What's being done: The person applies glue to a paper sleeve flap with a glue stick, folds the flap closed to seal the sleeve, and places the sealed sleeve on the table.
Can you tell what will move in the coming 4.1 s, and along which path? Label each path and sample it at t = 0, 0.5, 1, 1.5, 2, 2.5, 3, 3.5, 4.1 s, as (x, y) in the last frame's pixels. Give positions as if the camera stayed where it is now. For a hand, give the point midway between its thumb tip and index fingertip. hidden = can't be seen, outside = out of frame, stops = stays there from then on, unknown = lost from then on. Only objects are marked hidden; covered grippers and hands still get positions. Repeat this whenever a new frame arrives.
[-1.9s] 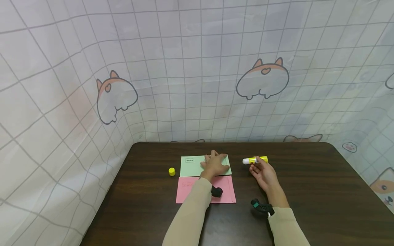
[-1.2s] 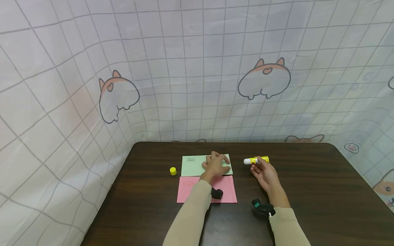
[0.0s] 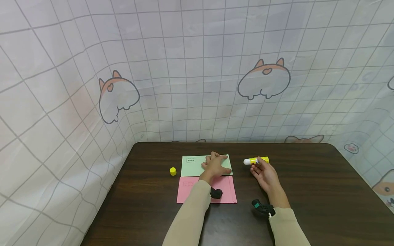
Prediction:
yellow glue stick: (256, 161) (256, 161) (256, 161) (252, 161) (251, 161) (246, 160) (240, 158) (231, 159) (224, 160)
left hand: (227, 162) (228, 163) (227, 163) (222, 164) (217, 165) (218, 166) (221, 166) (220, 160) (218, 158)
right hand: (254, 156) (254, 156) (254, 156) (252, 157) (250, 157) (247, 156) (241, 157) (233, 157) (227, 158)

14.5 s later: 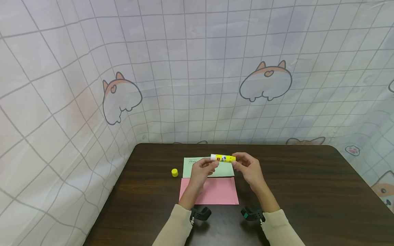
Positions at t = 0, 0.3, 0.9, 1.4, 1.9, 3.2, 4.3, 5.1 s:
yellow glue stick cap: (175, 173) (175, 173) (175, 173) (175, 173) (175, 171) (181, 166) (194, 159) (200, 160)
left hand: (216, 160) (213, 163) (190, 165) (181, 168) (178, 170) (182, 164) (194, 158) (199, 159)

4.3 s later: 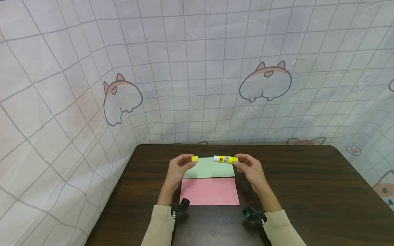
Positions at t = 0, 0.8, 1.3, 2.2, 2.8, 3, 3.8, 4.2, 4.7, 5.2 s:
yellow glue stick cap: (195, 159) (200, 160) (203, 161) (206, 162) stops
left hand: (194, 158) (199, 159) (202, 160) (204, 161) stops

